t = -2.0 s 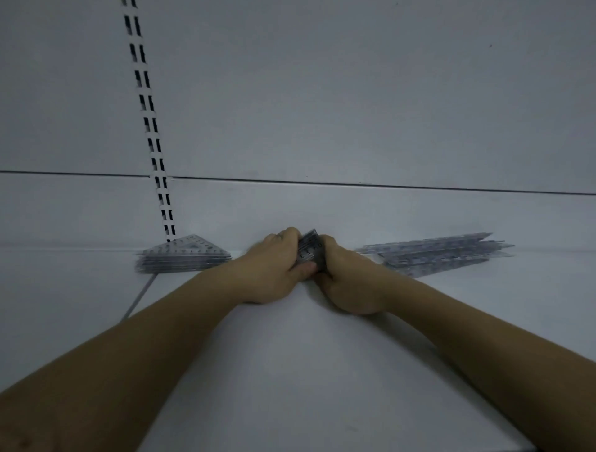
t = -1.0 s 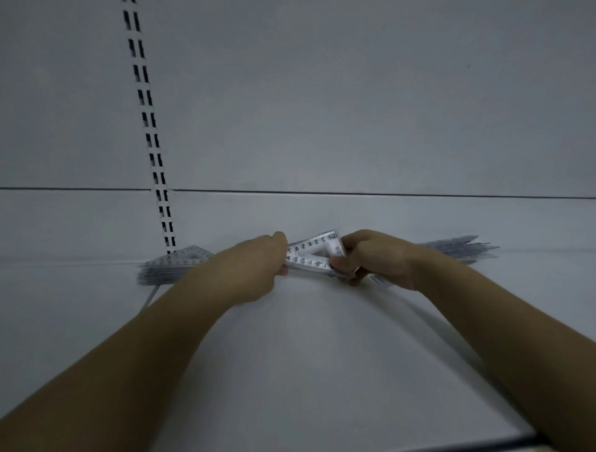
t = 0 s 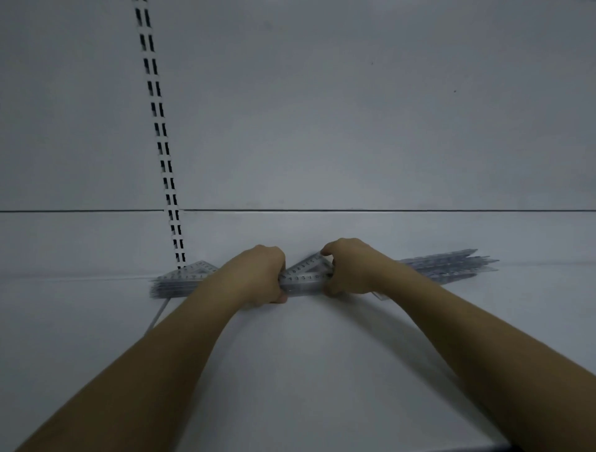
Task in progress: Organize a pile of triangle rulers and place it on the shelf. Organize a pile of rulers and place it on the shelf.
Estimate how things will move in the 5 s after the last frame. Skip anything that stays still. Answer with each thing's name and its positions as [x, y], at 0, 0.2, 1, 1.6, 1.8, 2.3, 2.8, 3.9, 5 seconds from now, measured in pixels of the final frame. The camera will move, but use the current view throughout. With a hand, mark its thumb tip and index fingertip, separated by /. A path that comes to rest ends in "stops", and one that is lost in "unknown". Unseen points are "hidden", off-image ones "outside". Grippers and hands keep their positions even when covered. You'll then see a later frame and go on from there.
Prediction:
bundle of clear straight rulers: [433, 267] [433, 267] [433, 267] [433, 267] [433, 267] [433, 267] [447, 273] [475, 293] [527, 370]
left hand: [287, 296]/[279, 277] [287, 292]/[282, 265] [298, 282]/[278, 271] [284, 293]/[279, 268] [306, 283]/[294, 241] [398, 283]/[381, 241] [443, 292]/[412, 279] [474, 320]/[448, 296] outside/[504, 371]
right hand: [324, 289]/[323, 259] [322, 289]/[323, 262] [318, 286]/[324, 254] [323, 289]/[322, 254] [330, 278]/[328, 237] [452, 237]/[440, 229] [453, 289]/[446, 271] [501, 313]/[484, 297] [543, 375]/[512, 354]

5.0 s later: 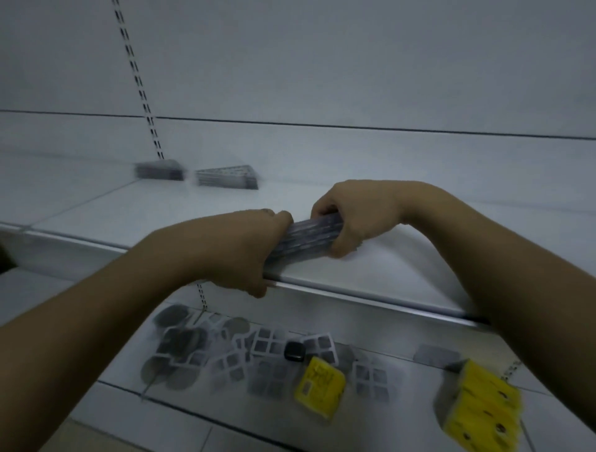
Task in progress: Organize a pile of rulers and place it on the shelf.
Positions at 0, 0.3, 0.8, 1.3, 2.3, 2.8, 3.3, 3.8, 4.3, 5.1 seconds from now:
bundle of clear straight rulers: [300, 240] [272, 241] [367, 127] [407, 115] [396, 141] [393, 141] [402, 140] [402, 145] [404, 143] [409, 146]
left hand: [274, 294]/[291, 241] [240, 272]/[262, 244] [366, 182]/[362, 141] [412, 181]/[410, 148] [410, 174]/[410, 152] [420, 176]/[411, 144] [423, 167]/[421, 136] [423, 197]/[422, 189] [417, 183]/[412, 171] [415, 189]/[412, 180]
right hand: [327, 253]/[320, 238] [318, 250]/[311, 233] [351, 108]/[352, 117] [375, 116]/[402, 91] [379, 121]/[390, 105] [388, 129]/[378, 117] [374, 119]/[386, 108] [379, 119]/[384, 114] [386, 112]/[398, 103] [383, 119]/[396, 118]

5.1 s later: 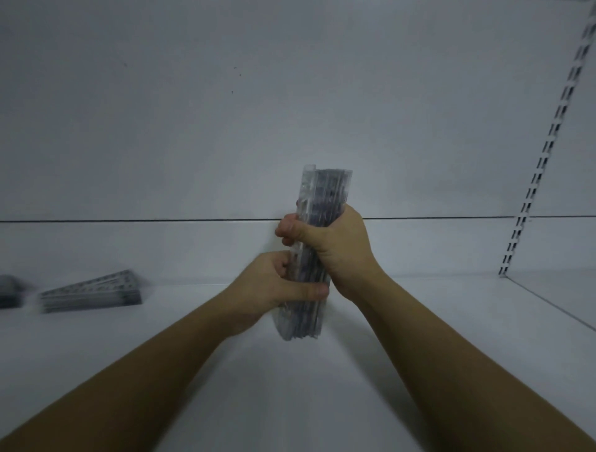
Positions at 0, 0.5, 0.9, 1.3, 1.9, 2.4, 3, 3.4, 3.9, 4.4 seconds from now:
bundle of clear straight rulers: [311, 253] [303, 252] [300, 255] [305, 258] [302, 249] [263, 264] [266, 277] [261, 279] stops
left hand: [326, 293]/[321, 277] [327, 298]/[323, 278] [326, 302]/[326, 283] [329, 313]/[333, 298] [304, 302]/[301, 286] [229, 300]/[229, 275] [228, 295]/[236, 273] [222, 295]/[226, 257] [221, 270]/[195, 268] [214, 282]/[205, 273]
right hand: [279, 224]/[293, 218] [267, 224]/[280, 208] [266, 216]/[280, 199] [272, 241]/[258, 210] [292, 233]/[286, 203] [291, 242]/[293, 256] [296, 262]/[305, 280] [296, 264]/[321, 276] [304, 249]/[323, 279] [297, 279]/[321, 281]

